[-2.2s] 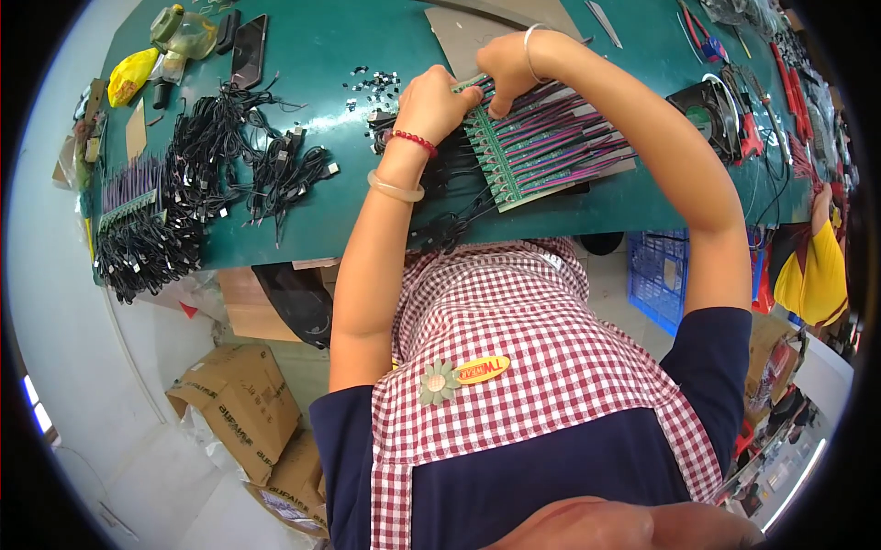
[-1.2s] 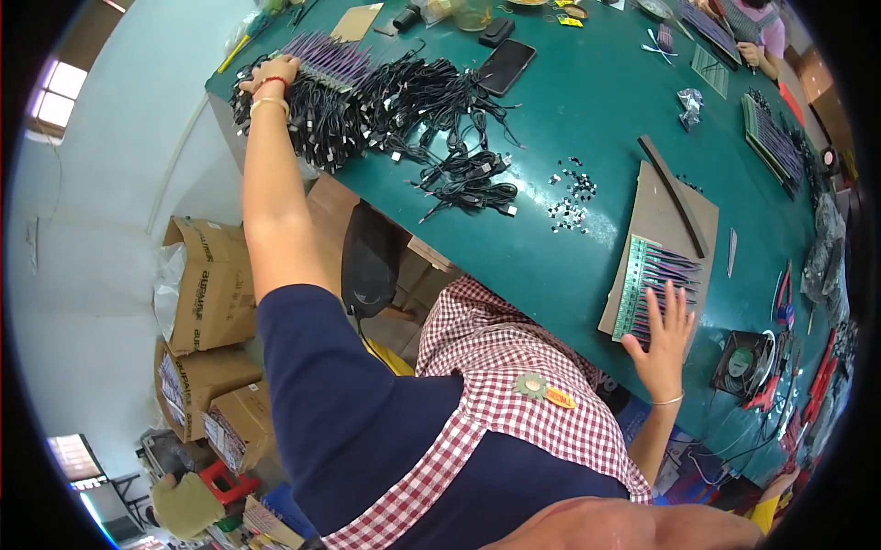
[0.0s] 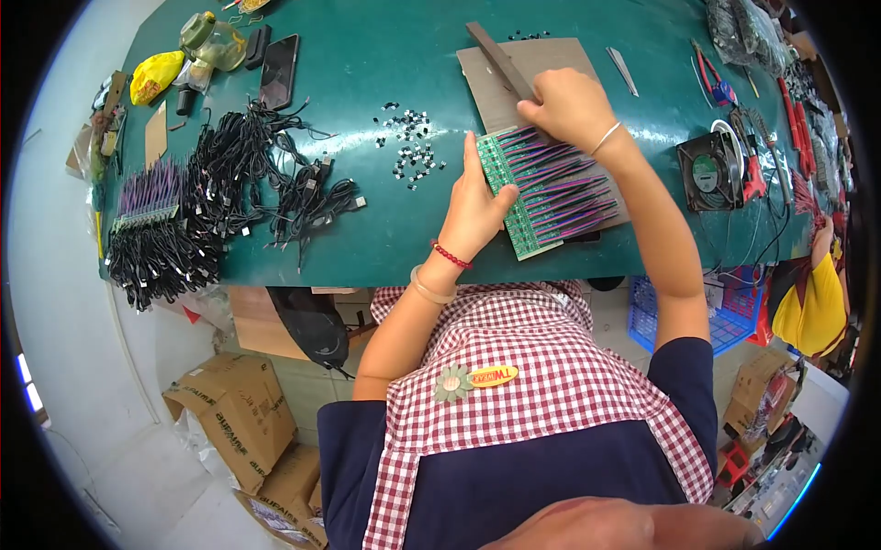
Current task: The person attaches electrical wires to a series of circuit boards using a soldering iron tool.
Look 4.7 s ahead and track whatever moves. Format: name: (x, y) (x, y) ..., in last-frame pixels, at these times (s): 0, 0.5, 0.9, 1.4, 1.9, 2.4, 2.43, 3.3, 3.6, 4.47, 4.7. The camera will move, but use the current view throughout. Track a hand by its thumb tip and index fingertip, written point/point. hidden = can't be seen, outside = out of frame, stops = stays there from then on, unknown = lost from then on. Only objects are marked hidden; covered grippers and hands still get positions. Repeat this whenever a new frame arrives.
long flat gray metal bar: (508, 74) (510, 94) stops
red soldering gun: (753, 177) (755, 185) (754, 182) (762, 195) (759, 235) (610, 178) (610, 178) (625, 175) (661, 172) (621, 197) (614, 202)
left hand: (512, 189)/(468, 140) (479, 171)/(444, 133) (421, 124)/(415, 118) (418, 130)/(414, 130) (560, 199)/(560, 197) (552, 227)/(554, 227) (552, 227)/(553, 227) (524, 205)/(521, 211) (500, 174)/(499, 180) (473, 159)/(473, 167) (473, 161)/(471, 167)
right hand: (527, 106)/(548, 102) (751, 195)/(751, 188) (745, 196)/(743, 214) (757, 206)/(756, 213) (716, 254)/(728, 203) (569, 218)/(575, 207) (570, 218)/(576, 207) (589, 217)/(591, 196) (655, 199)/(629, 167) (605, 215)/(592, 195) (597, 220)/(586, 205)

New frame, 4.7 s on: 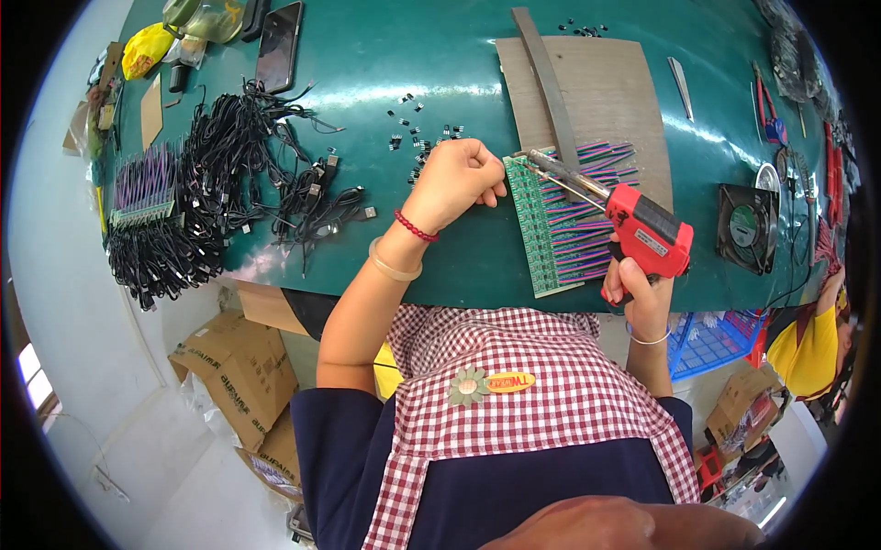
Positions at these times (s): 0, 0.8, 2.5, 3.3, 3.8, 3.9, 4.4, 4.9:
red soldering gun: (644, 234) (638, 231) (656, 230) (675, 230) (688, 229) (662, 227) (621, 237) (653, 229)
left hand: (499, 167)/(497, 174) (499, 169)/(496, 176) (500, 165)/(496, 174) (475, 154)/(468, 159) (475, 146)/(473, 149) (542, 225)/(535, 220) (555, 278)/(551, 273) (498, 184)/(496, 194)
right hand: (625, 260)/(616, 237) (622, 254)/(616, 252) (636, 252)/(627, 236) (662, 248)/(643, 232) (662, 255)/(650, 227) (609, 263)/(620, 220) (573, 276)/(579, 256) (633, 255)/(623, 232)

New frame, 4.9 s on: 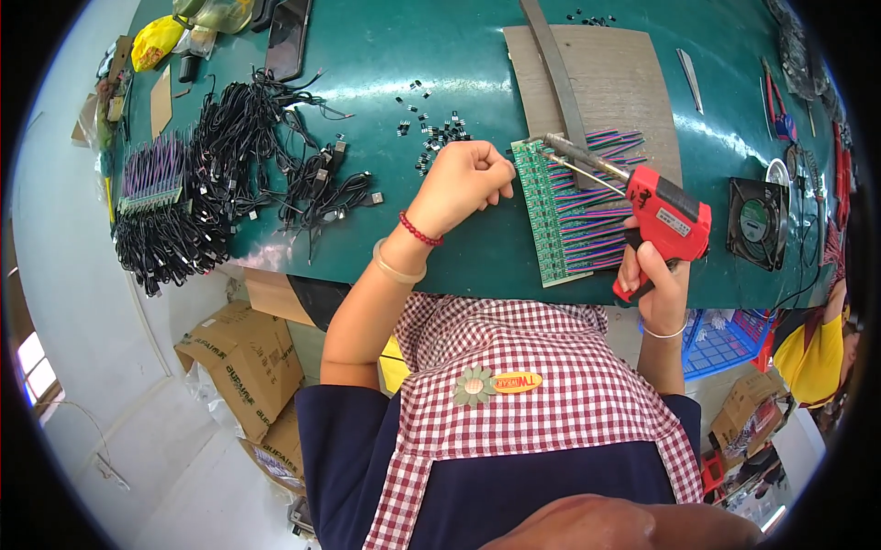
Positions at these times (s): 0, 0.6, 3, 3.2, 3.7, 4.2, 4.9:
red soldering gun: (663, 217) (650, 225) (667, 230) (669, 231) (689, 235) (668, 223) (663, 224)
left hand: (508, 171)/(505, 181) (507, 166)/(503, 176) (509, 163)/(504, 173) (508, 162)/(504, 173) (462, 114)/(445, 116) (547, 210)/(546, 206) (528, 209)/(527, 214)
right hand: (644, 243)/(633, 220) (630, 248)/(624, 243) (645, 253)/(636, 233) (646, 253)/(637, 234) (664, 254)/(653, 234) (618, 255)/(628, 217) (614, 255)/(624, 220)

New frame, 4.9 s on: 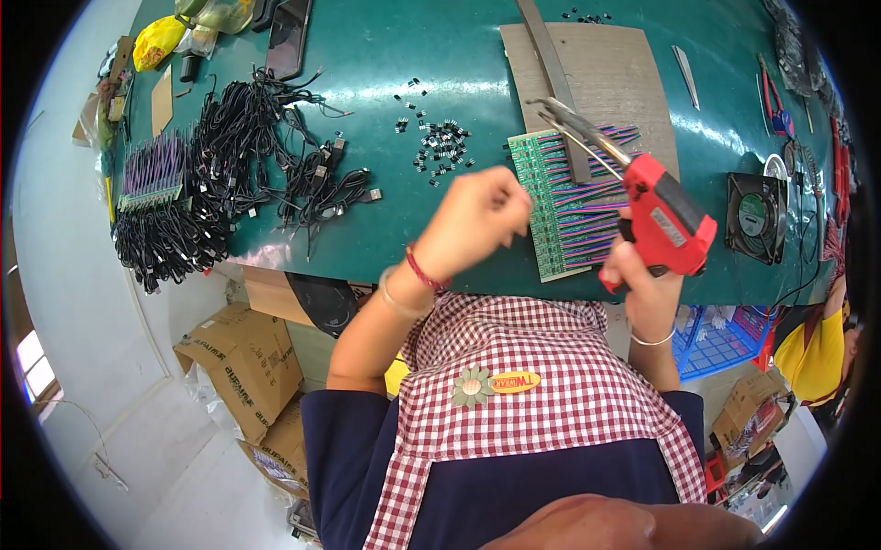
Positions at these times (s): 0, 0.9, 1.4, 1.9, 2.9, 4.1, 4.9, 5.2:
red soldering gun: (662, 217) (645, 237) (649, 235) (661, 239) (661, 229) (583, 241) (622, 219) (670, 227)
left hand: (527, 204)/(526, 209) (509, 171)/(503, 178) (511, 168)/(505, 177) (513, 167)/(505, 177) (459, 139)/(451, 138) (559, 243)/(551, 262) (563, 254)/(558, 255) (512, 183)/(509, 190)
right hand: (614, 249)/(624, 214) (625, 259)/(621, 256) (627, 256)/(622, 245) (638, 262)/(629, 242) (641, 261)/(637, 245) (574, 277)/(601, 219) (579, 257)/(585, 239) (636, 258)/(636, 225)

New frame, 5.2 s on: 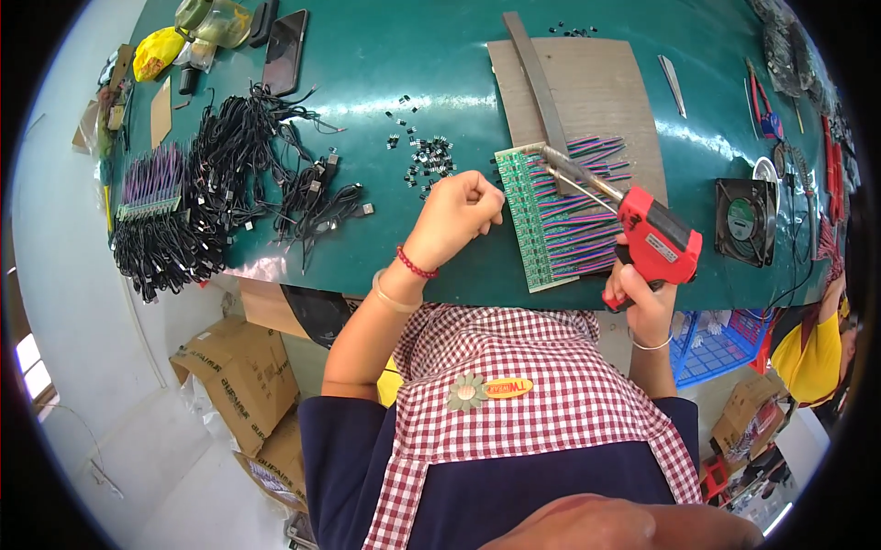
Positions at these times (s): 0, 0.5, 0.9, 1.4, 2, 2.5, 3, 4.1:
red soldering gun: (655, 236) (637, 255) (635, 256) (639, 257) (646, 259) (640, 259) (653, 261) (797, 357)
right hand: (622, 268)/(622, 236) (614, 281)/(610, 259) (608, 282)/(609, 265) (612, 283)/(610, 270) (618, 283)/(616, 264) (613, 284)/(611, 264) (623, 285)/(621, 265) (786, 331)/(794, 318)

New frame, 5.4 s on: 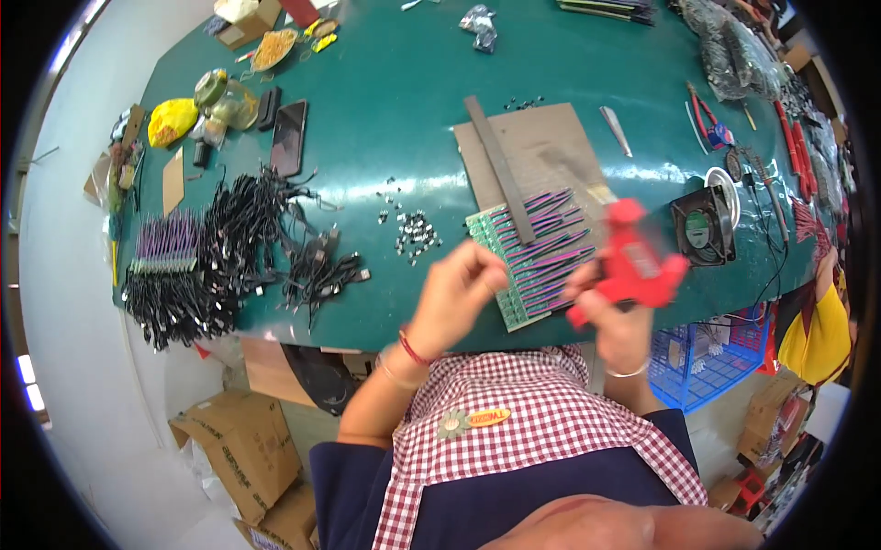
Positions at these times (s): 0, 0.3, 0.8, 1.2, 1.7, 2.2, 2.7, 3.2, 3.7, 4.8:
red soldering gun: (635, 261) (554, 267) (535, 277) (614, 267) (621, 286) (606, 293) (605, 293) (605, 293) (608, 298) (635, 281)
left hand: (501, 272)/(498, 272) (515, 300)/(511, 295) (509, 312)/(505, 313) (476, 287)/(474, 295) (476, 266)/(476, 273) (478, 261)/(476, 268) stops
right hand: (584, 296)/(600, 253) (526, 305)/(533, 282) (518, 314)/(524, 283) (594, 295)/(581, 273) (609, 310)/(594, 290) (588, 316)/(581, 304) (589, 315)/(584, 310) (591, 315)/(583, 306) (591, 320)/(586, 313) (618, 303)/(604, 287)

